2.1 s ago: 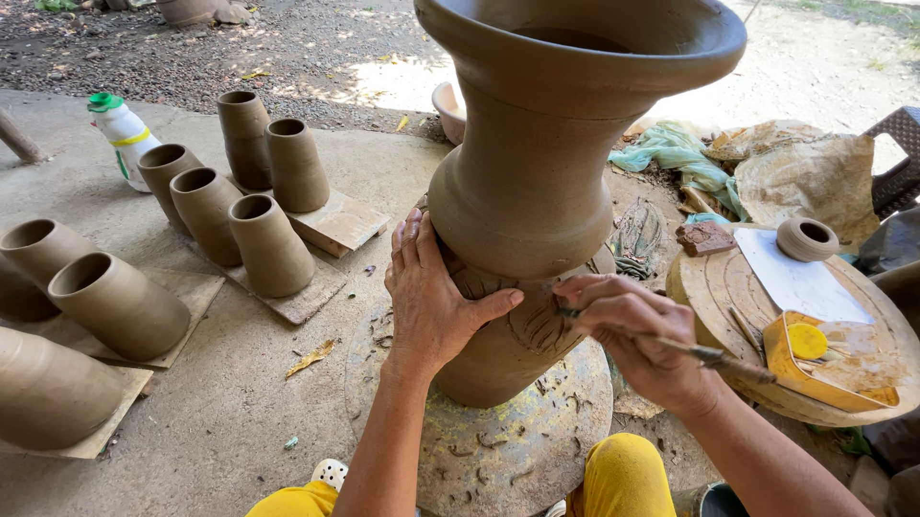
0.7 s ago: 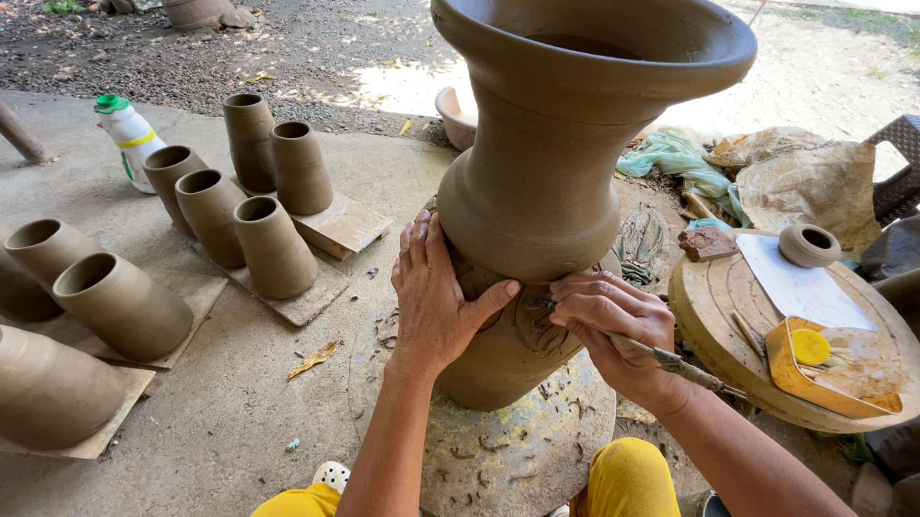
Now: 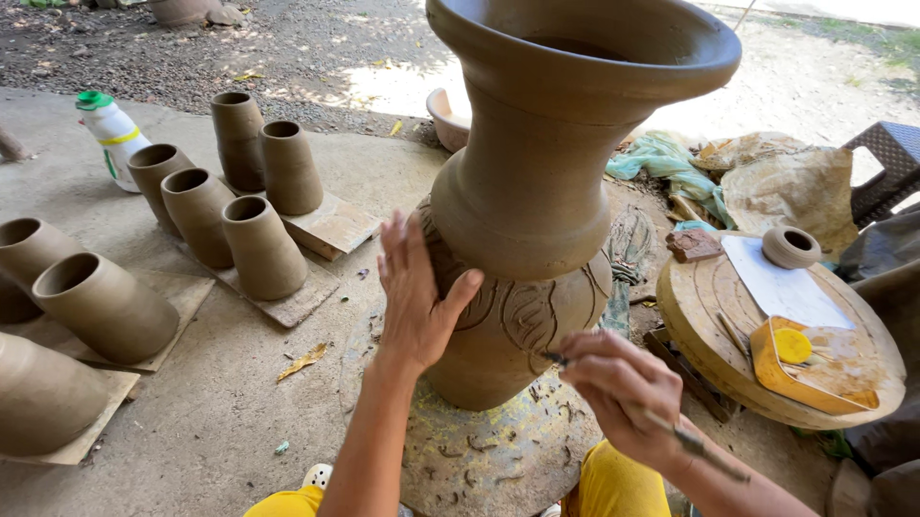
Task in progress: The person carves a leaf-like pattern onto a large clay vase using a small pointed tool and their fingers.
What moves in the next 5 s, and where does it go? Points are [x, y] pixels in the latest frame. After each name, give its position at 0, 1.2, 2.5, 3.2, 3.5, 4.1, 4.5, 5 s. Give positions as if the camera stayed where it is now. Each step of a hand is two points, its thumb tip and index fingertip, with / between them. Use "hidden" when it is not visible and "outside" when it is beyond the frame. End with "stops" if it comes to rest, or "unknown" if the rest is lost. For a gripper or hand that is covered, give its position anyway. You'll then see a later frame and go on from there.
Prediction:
thin pointed carving tool: [650, 418] [703, 392] [600, 412] [614, 393] [601, 394] [605, 377] [605, 387] [603, 372]
left hand: [481, 277]/[411, 214] [532, 310]/[428, 250] [543, 298]/[435, 213] stops
right hand: [568, 369]/[569, 371] [613, 382]/[615, 372] [533, 382]/[527, 371] [550, 370]/[540, 366] [545, 372]/[537, 364] [555, 357]/[536, 349] [553, 369]/[540, 359] [562, 360]/[541, 341]

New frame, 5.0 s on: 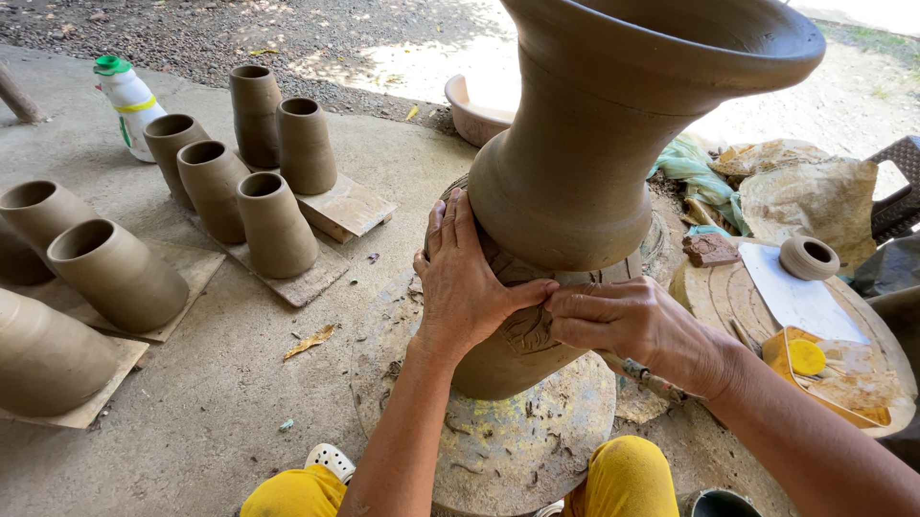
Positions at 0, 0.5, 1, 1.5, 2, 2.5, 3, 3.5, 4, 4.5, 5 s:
thin pointed carving tool: [624, 366] [632, 368] [630, 351] [644, 345] [643, 342] [643, 339] [642, 342] [637, 339] [630, 298] [647, 294] [651, 315]
right hand: [581, 351]/[562, 331] [591, 352]/[568, 342] [579, 335]/[561, 315] [602, 343]/[575, 330] [603, 334]/[573, 312] [582, 310]/[564, 299] [603, 342]/[577, 328] [610, 327]/[574, 308] [586, 312]/[564, 294] [586, 314]/[580, 305] [605, 305]/[574, 291]

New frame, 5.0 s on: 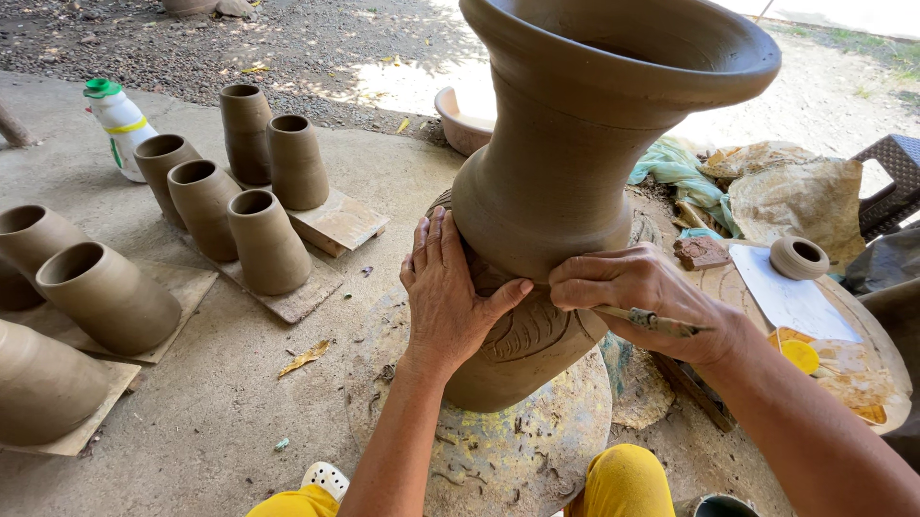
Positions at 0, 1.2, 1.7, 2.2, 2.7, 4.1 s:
large clay vase: [546, 204] [537, 206] [537, 221] [535, 208] [548, 204] [555, 207]
thin pointed carving tool: [635, 317] [676, 476] [669, 313] [741, 352] [676, 419] [647, 429]
left hand: [533, 285]/[445, 212] [549, 443]/[538, 445] [517, 337]/[414, 276] [553, 298]/[435, 238] [568, 289]/[447, 226] [558, 291]/[458, 215]
right hand: [591, 308]/[559, 296] [596, 460]/[598, 463] [652, 281]/[628, 270] [675, 313]/[650, 303] [590, 380]/[593, 374] [562, 381]/[565, 377]

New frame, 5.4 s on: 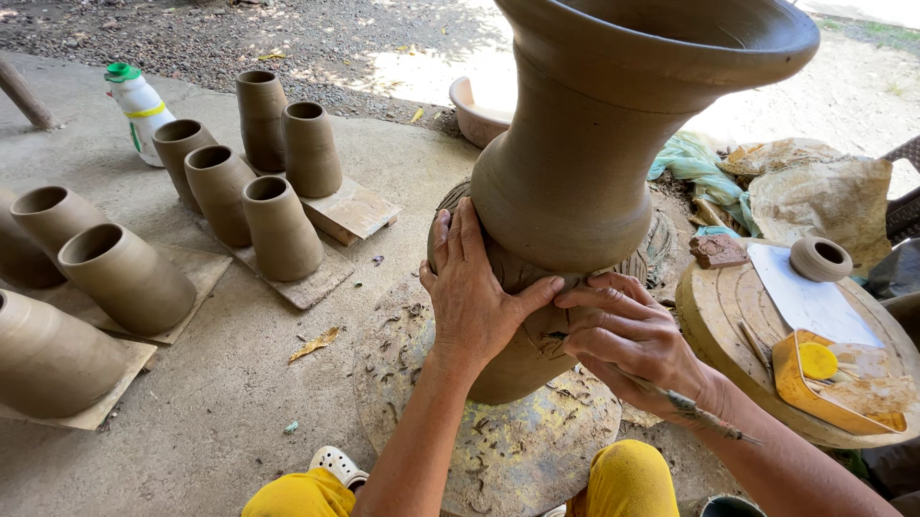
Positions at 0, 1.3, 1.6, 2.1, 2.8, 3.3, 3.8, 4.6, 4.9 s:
thin pointed carving tool: [654, 389] [666, 366] [659, 362] [664, 367] [654, 362] [657, 364] [702, 376] [713, 482] [761, 415]
left hand: [564, 282]/[465, 205] [548, 274]/[462, 210] [537, 270]/[466, 213] [535, 268]/[467, 213] [535, 266]/[470, 214] [534, 266]/[468, 214] [532, 268]/[469, 214] [607, 462]/[584, 440] [542, 366]/[483, 308]
right hand: [568, 351]/[574, 348] [579, 334]/[586, 328] [568, 338]/[578, 330] [573, 327]/[581, 320] [566, 323]/[571, 310] [574, 314]/[580, 305] [612, 309]/[617, 310] [622, 479]/[631, 471] [661, 396]/[664, 385]

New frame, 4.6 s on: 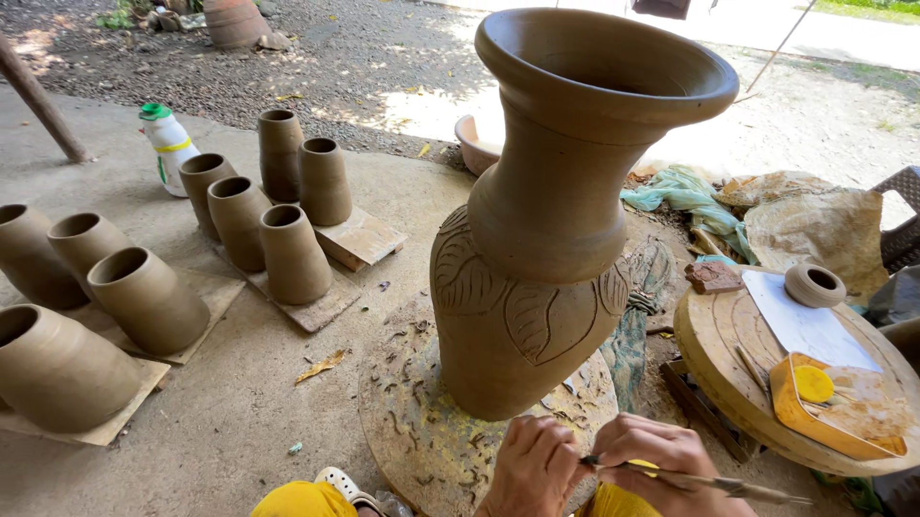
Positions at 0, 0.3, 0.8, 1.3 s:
thin pointed carving tool: [690, 480] [730, 414] [604, 388] [589, 394]
left hand: [595, 468]/[573, 447] [529, 372]/[475, 319] [554, 301]/[458, 230] [526, 279]/[465, 230]
right hand: [607, 479]/[614, 471] [640, 399]/[643, 388] [563, 379]/[544, 367] [530, 375]/[531, 364]

